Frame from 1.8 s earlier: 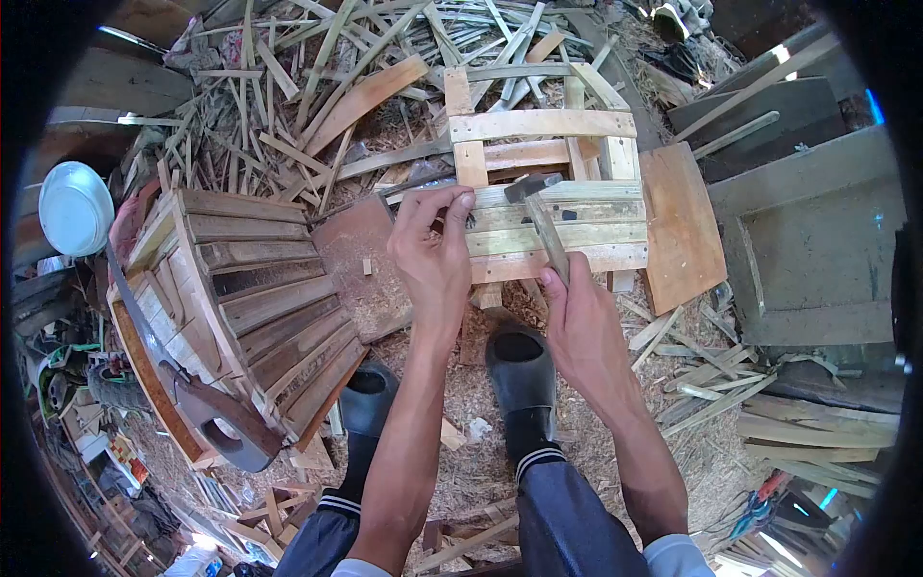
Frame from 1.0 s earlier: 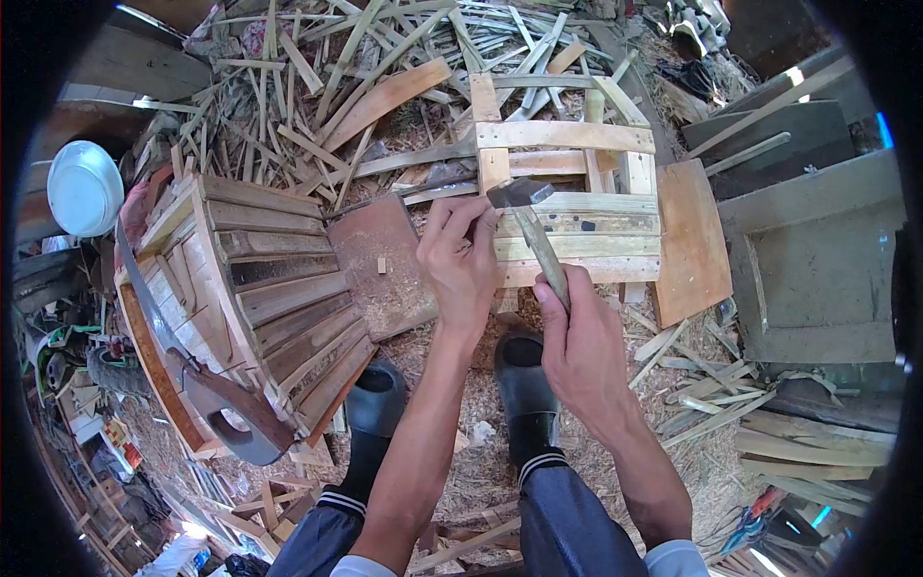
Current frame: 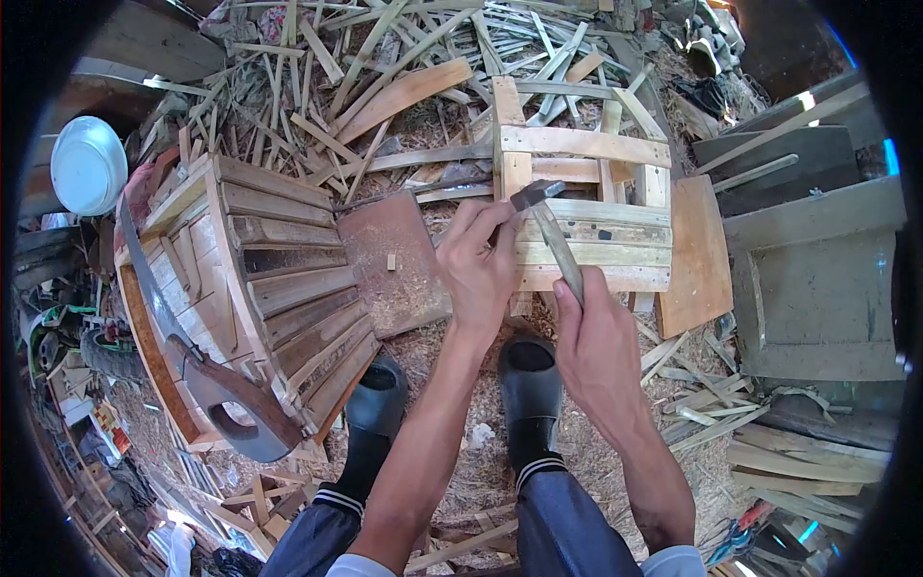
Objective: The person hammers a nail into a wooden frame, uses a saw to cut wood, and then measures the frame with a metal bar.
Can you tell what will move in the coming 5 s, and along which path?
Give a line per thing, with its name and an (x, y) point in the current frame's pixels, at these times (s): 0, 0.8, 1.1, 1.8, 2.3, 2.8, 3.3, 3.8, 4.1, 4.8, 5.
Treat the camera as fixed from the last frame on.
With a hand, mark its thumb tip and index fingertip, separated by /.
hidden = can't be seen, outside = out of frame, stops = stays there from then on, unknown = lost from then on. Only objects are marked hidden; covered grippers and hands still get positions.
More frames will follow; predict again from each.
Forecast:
wooden-handled hammer: (555, 239) (555, 239) (553, 242) (569, 238) (564, 244) (579, 236) (553, 240) (555, 238) (606, 247) (603, 248) (603, 233)
right hand: (560, 287)/(577, 286) (558, 291)/(575, 292) (555, 292)/(573, 295) (562, 286)/(579, 290) (560, 292)/(576, 296) (572, 287)/(587, 296) (561, 286)/(578, 293) (567, 285)/(584, 295) (604, 291)/(613, 301) (589, 310)/(599, 281) (595, 313)/(592, 299)

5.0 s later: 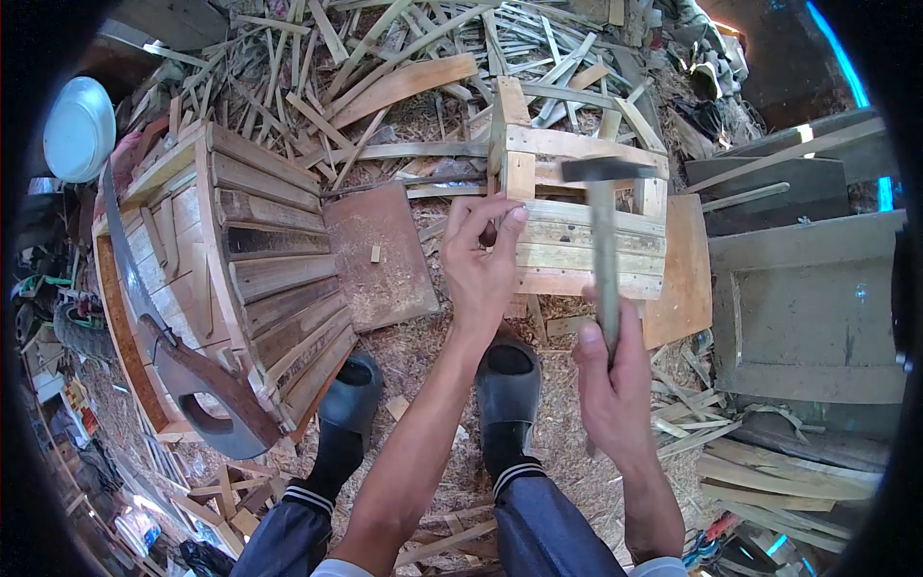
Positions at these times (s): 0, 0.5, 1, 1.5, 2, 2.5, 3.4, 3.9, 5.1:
wooden-handled hammer: (604, 242) (589, 250) (565, 253) (556, 254) (556, 256) (560, 252) (566, 253) (560, 256) (571, 265)
left hand: (521, 211)/(517, 202) (520, 208)/(514, 199) (514, 213)/(511, 199) (518, 210)/(511, 198) (513, 215)/(509, 198) (517, 215)/(512, 203) (516, 214)/(511, 202) (519, 214)/(511, 203) (517, 229)/(501, 201)
right hand: (592, 321)/(587, 307) (577, 331)/(586, 323) (568, 330)/(580, 331) (568, 328)/(581, 328) (568, 327)/(581, 329) (572, 323)/(584, 326) (568, 327)/(580, 326) (566, 325)/(580, 323) (573, 339)/(583, 345)

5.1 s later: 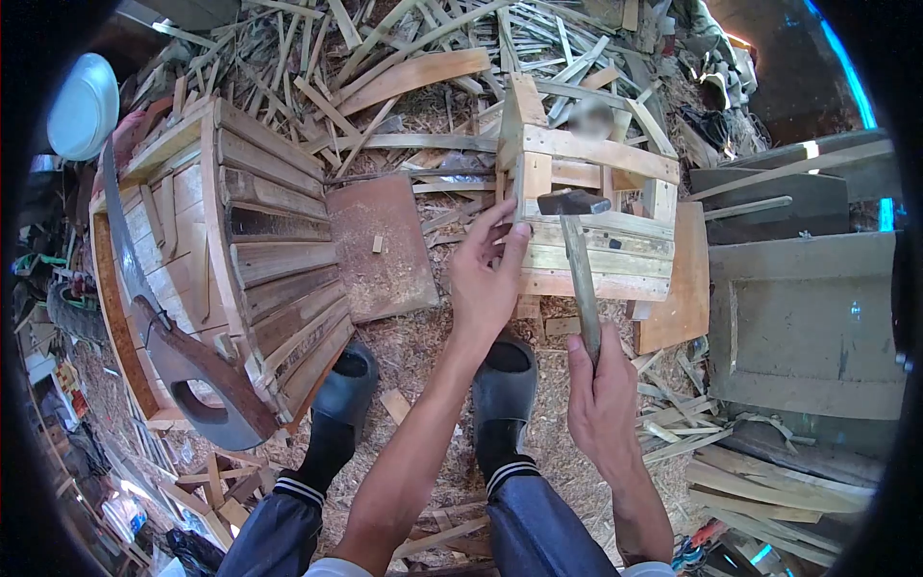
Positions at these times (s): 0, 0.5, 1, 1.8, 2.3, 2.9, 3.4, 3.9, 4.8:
wooden-handled hammer: (580, 265) (592, 263) (590, 257) (614, 272) (563, 262) (601, 268) (590, 263) (675, 284) (561, 268)
right hand: (578, 339)/(588, 345) (583, 336)/(593, 338) (587, 329)/(600, 332) (588, 333)/(601, 338) (566, 329)/(579, 333) (579, 333)/(590, 333) (590, 332)/(599, 334) (603, 342)/(608, 343) (562, 331)/(576, 336)

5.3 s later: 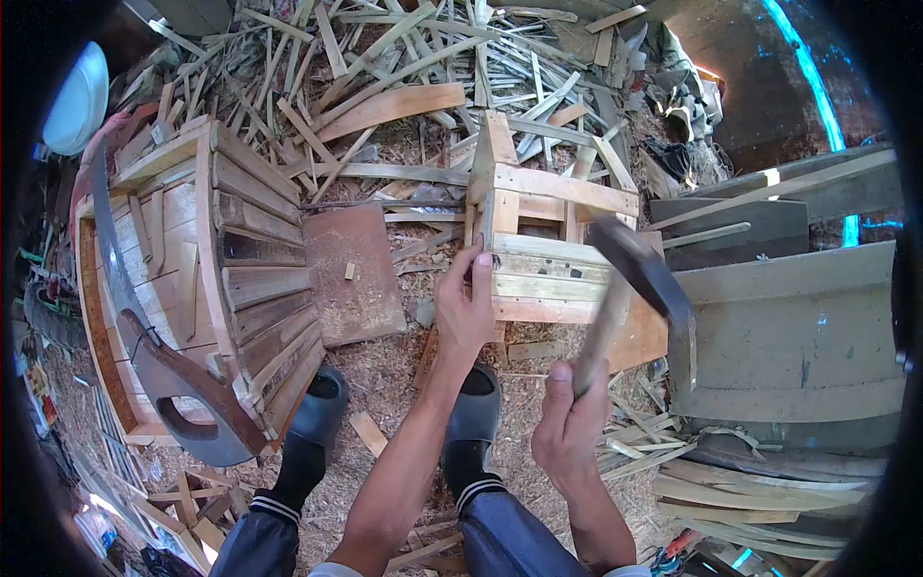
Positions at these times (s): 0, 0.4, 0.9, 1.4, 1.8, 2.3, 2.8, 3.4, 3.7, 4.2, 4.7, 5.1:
wooden-handled hammer: (611, 314) (584, 323) (539, 288) (538, 291) (554, 321) (563, 434) hidden hidden hidden (581, 471) stops
small slatted wooden frame: (557, 232) (556, 232) (557, 230) (558, 234) (562, 237) (571, 252) (571, 252) (571, 252) (571, 252) (574, 253) (585, 301) (549, 345)
hand saw: (138, 330) (138, 330) (138, 330) (138, 330) (138, 330) (138, 330) (132, 321) (112, 383) (796, 401) (718, 432) (744, 475) (731, 502)
left hand: (488, 255)/(483, 241) (485, 254)/(484, 240) (487, 255)/(482, 243) (483, 255)/(486, 238) (484, 256)/(482, 241) (486, 387)/(496, 359) (161, 435)/(141, 409) (110, 476)/(137, 461) unknown
right hand: (556, 365)/(561, 370) (547, 357)/(555, 363) (534, 353)/(544, 363) (534, 346)/(545, 353) (536, 362)/(545, 366) (552, 429)/(562, 424) (425, 533)/(398, 474) unknown

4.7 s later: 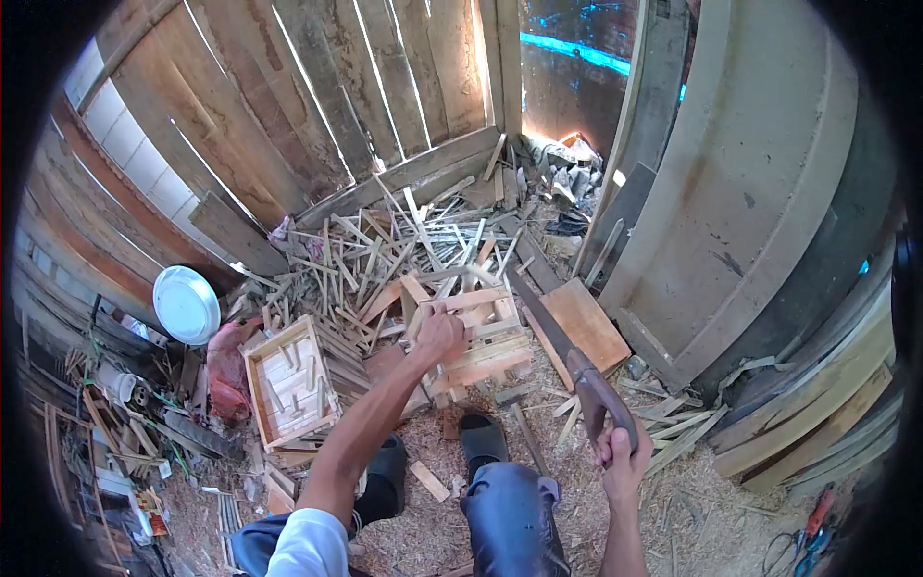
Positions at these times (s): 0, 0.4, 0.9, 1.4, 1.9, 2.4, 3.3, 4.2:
small slatted wooden frame: (470, 335) (454, 359) (434, 353) (446, 363) (460, 358) (465, 361) (424, 381) (464, 330)
hand saw: (575, 361) (573, 382) (565, 384) (556, 386) (549, 374) (559, 378) (555, 394) (573, 397)
left hand: (470, 331)/(457, 327) (438, 318)/(424, 331) (428, 316)/(428, 329) (454, 345)/(451, 345) (482, 339)/(484, 341) (490, 399)/(487, 361) (427, 387)/(428, 378) (467, 348)/(461, 323)
right hand: (620, 425)/(606, 422) (614, 447)/(600, 449) (596, 437)/(587, 441) (579, 433)/(571, 437) (574, 421)/(564, 416) (584, 425)/(575, 417) (579, 439)/(570, 431) (621, 452)/(600, 443)

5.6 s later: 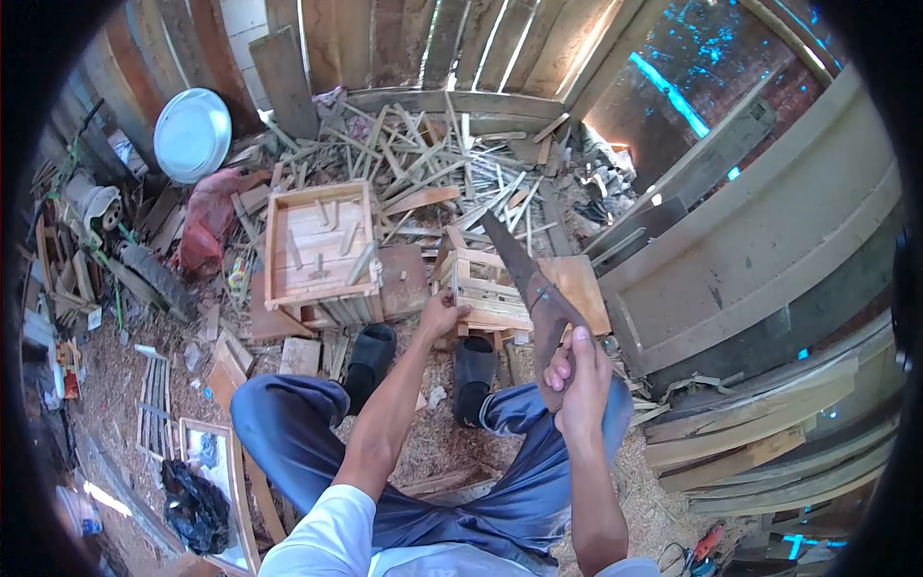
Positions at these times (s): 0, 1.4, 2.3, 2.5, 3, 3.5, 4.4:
small slatted wooden frame: (486, 286) (478, 294) (477, 282) (477, 281) (461, 304) (454, 310) (452, 314)
hand saw: (538, 293) (483, 332) (511, 337) (519, 341) (503, 384) (449, 388) (426, 372)
left hand: (470, 305)/(458, 296) (438, 324)/(435, 306) (462, 307)/(443, 284) (460, 323)/(455, 303) (447, 356)/(426, 329) (428, 368)/(410, 354) (414, 360)/(412, 361)
right hand: (581, 325)/(563, 342) (517, 360)/(507, 379) (558, 380)/(542, 401) (565, 385)/(548, 407) (547, 420)/(532, 440) (473, 414)/(469, 428) (431, 395)/(438, 404)

